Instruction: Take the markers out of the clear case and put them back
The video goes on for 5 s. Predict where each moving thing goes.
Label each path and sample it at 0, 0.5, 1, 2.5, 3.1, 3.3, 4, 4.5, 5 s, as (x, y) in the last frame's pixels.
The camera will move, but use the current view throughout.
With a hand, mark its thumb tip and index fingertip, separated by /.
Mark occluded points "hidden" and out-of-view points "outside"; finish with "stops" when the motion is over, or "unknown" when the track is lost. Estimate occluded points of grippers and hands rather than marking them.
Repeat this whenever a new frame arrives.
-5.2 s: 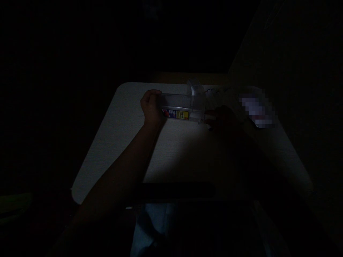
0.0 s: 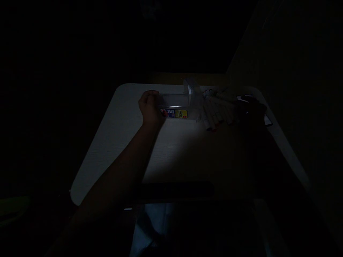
clear plastic marker case: (177, 105) (177, 106) (178, 106) (178, 107) (176, 104) (177, 102) (186, 96) (182, 90) (181, 89)
left hand: (153, 86)/(155, 96) (154, 89)/(156, 95) (155, 90)/(155, 96) (155, 91)/(156, 96) (152, 93)/(153, 95) (153, 89)/(154, 95) (188, 115)/(173, 89) (183, 108)/(164, 89) (182, 109)/(163, 89)

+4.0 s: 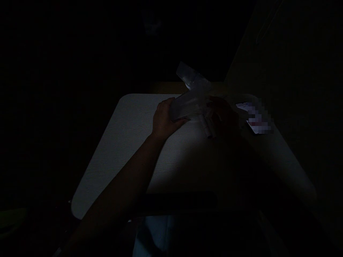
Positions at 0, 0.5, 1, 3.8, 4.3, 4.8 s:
clear plastic marker case: (188, 105) (183, 99) (183, 98) hidden hidden (180, 99)
white marker: hidden hidden hidden hidden (204, 97) (190, 105)
left hand: (189, 124)/(174, 99) (185, 117)/(166, 99) (184, 117)/(165, 99) unknown
right hand: (210, 113)/(202, 107) (225, 111)/(221, 104) (226, 110)/(222, 109) unknown

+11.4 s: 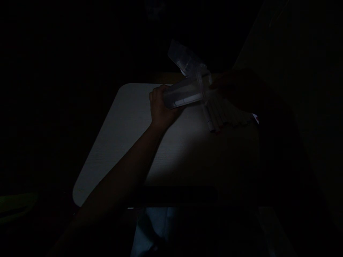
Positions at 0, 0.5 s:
right hand: (217, 89)/(205, 88) (213, 92)/(201, 95)

